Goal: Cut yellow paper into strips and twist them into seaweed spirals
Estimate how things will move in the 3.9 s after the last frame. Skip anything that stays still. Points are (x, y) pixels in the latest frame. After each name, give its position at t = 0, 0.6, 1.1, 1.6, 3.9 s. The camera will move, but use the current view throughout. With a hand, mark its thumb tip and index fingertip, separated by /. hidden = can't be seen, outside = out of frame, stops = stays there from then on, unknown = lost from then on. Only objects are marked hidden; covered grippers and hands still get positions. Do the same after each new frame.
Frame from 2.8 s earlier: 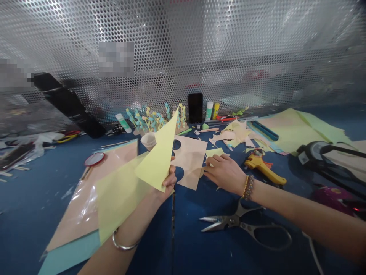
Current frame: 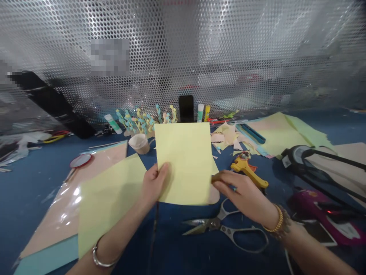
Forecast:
yellow paper sheet: (184, 163) (200, 180) (184, 166) (170, 154) (206, 163)
yellow paper sheet: (112, 200) (112, 200) (112, 200) (112, 200) (117, 194)
left hand: (169, 166)/(171, 167) (185, 185)/(186, 186) unknown
right hand: (215, 183)/(213, 189) (219, 179)/(225, 192) (239, 169)/(233, 169) (224, 183)/(221, 166) (228, 181)/(218, 169)

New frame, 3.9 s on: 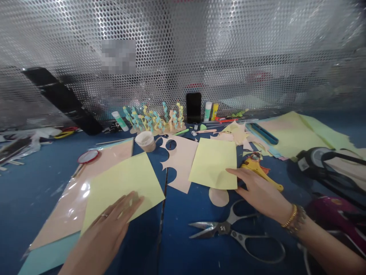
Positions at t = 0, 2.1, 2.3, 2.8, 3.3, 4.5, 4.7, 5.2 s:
yellow paper sheet: (214, 163) (205, 149) stops
yellow paper sheet: (123, 191) (179, 139) (189, 158) (191, 176) (195, 174) (193, 182) (193, 181) (192, 177)
pink paper circle: (219, 196) (221, 183) hidden hidden hidden hidden hidden hidden
left hand: (127, 223)/(144, 203) (152, 198)/(167, 179) (165, 195)/(179, 175) (194, 214)/(206, 198) (172, 200)/(172, 203) (201, 243)/(204, 207) (205, 254)/(204, 206) (204, 251)/(202, 202)
right hand: (239, 183)/(227, 169) (218, 174)/(218, 176) (220, 167)/(217, 162) (218, 220)/(203, 200) (225, 196)/(222, 198) (221, 190)/(225, 191) (224, 187)/(225, 177) (212, 218)/(203, 201)

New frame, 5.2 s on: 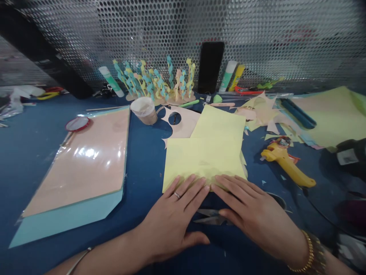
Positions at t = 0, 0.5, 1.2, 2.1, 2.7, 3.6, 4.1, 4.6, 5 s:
yellow paper sheet: (204, 163) (204, 163) (203, 162) (203, 163) (203, 164) (206, 173) (198, 169) (199, 147) (210, 131)
right hand: (221, 208)/(211, 188) (220, 211)/(209, 190) (220, 214)/(209, 191) (219, 214)/(208, 191) (220, 212)/(209, 191) (256, 190)/(247, 176) (260, 182)/(250, 170) (255, 171)/(246, 155) (228, 156)/(226, 130)

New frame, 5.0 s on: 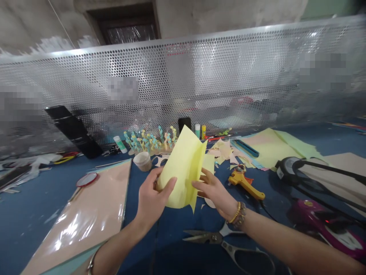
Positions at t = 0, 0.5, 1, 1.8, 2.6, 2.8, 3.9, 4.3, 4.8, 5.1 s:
yellow paper sheet: (183, 168) (185, 164) (176, 169) (150, 168) (167, 163) (171, 160) (156, 155) (169, 157) (171, 156) (170, 154)
large metal scissors: (216, 238) (216, 238) (216, 238) (218, 239) (203, 156) (215, 154) (207, 208) (215, 198) (212, 195) (211, 194)
left hand: (174, 178)/(167, 171) (152, 176)/(158, 169) (178, 188)/(176, 182) (165, 180)/(168, 176) (177, 178)/(177, 173) (179, 177)/(183, 176) (169, 172)/(173, 167) (178, 175)/(185, 173) (182, 179)/(191, 182) (183, 181)/(194, 189)
right hand: (193, 180)/(197, 166) (205, 172)/(203, 172) (201, 170)/(198, 172) (245, 247)/(240, 241) (190, 162)/(201, 160) (197, 162)/(208, 161) (213, 226)/(209, 235) (213, 222)/(210, 229) (215, 216)/(212, 227) (215, 211)/(213, 229)

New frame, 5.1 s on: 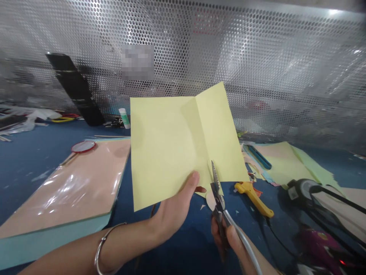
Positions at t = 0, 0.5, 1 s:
right hand: (227, 223)/(215, 237) (224, 225)/(220, 244) (221, 231)/(221, 245)

